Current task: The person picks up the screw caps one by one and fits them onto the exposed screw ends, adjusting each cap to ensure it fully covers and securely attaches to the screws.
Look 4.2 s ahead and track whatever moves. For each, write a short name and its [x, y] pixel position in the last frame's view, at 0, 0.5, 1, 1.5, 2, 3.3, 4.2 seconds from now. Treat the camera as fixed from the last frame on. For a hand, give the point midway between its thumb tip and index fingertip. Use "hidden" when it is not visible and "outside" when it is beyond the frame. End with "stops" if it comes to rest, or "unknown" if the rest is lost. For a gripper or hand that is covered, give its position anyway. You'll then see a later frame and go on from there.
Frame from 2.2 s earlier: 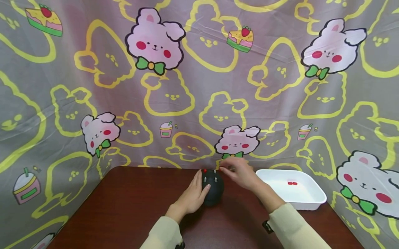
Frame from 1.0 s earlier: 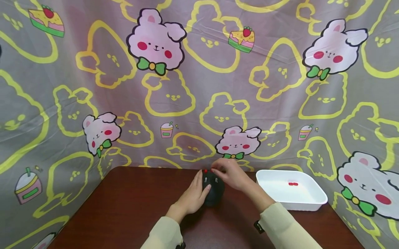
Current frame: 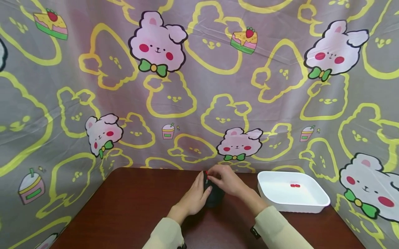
right hand: [207, 178] [206, 180] [206, 182] [205, 180] [209, 181] [235, 174] [267, 173]

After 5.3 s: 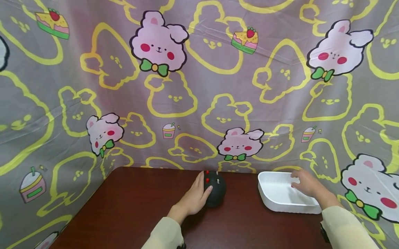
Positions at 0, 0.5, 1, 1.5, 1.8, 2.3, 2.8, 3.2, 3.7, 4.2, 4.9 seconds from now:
red screw cap: [298, 187] [298, 187] [298, 187] [298, 187] [297, 186] [295, 187] [294, 188] [291, 187] [289, 187] stops
right hand: [292, 182] [298, 187] [296, 188] [295, 190] [294, 190] [292, 189] [292, 190] [289, 189] [288, 192] [289, 195] [288, 192]

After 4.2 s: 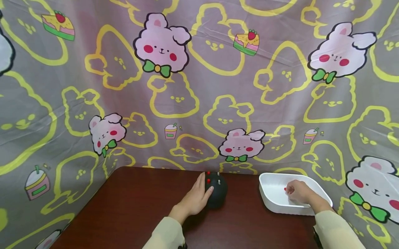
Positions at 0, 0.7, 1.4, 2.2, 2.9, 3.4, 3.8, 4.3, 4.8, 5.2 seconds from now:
red screw cap: [290, 188] [289, 187] [285, 183] [277, 178] [267, 174] [261, 171] [255, 171] [247, 170] [241, 169] [235, 168]
right hand: [291, 197] [290, 194] [285, 186] [276, 178] [267, 175] [260, 174] [254, 174] [245, 172] [239, 170] [234, 170]

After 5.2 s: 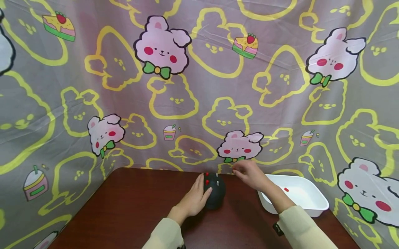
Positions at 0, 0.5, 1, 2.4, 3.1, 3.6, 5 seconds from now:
red screw cap: [234, 171] [228, 171] [223, 170] [217, 173] stops
right hand: [232, 172] [226, 172] [221, 172] [215, 174] [215, 176] [218, 177] [241, 176]

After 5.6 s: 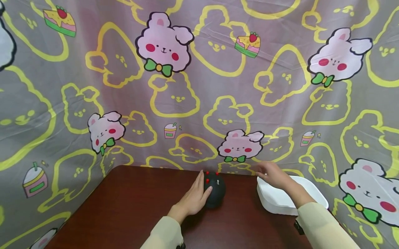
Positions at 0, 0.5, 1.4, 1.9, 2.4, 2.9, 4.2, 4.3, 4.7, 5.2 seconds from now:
red screw cap: [286, 189] [286, 189] [286, 189] [286, 189] [286, 189] [286, 189] [280, 188] [279, 189] stops
right hand: [255, 173] [269, 176] [284, 184] [291, 189] [291, 191] [291, 193] [281, 191] stops

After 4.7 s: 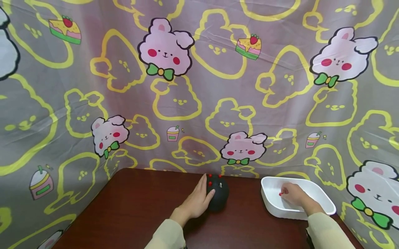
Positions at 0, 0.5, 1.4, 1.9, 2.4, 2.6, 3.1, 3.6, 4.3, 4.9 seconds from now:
red screw cap: [281, 194] [281, 193] [280, 188] [277, 183] [273, 180] [272, 179] [269, 178] [263, 177] [257, 176] [250, 174]
right hand: [284, 196] [284, 196] [280, 190] [276, 184] [273, 181] [272, 180] [268, 179] [263, 179] [255, 178] [248, 176]

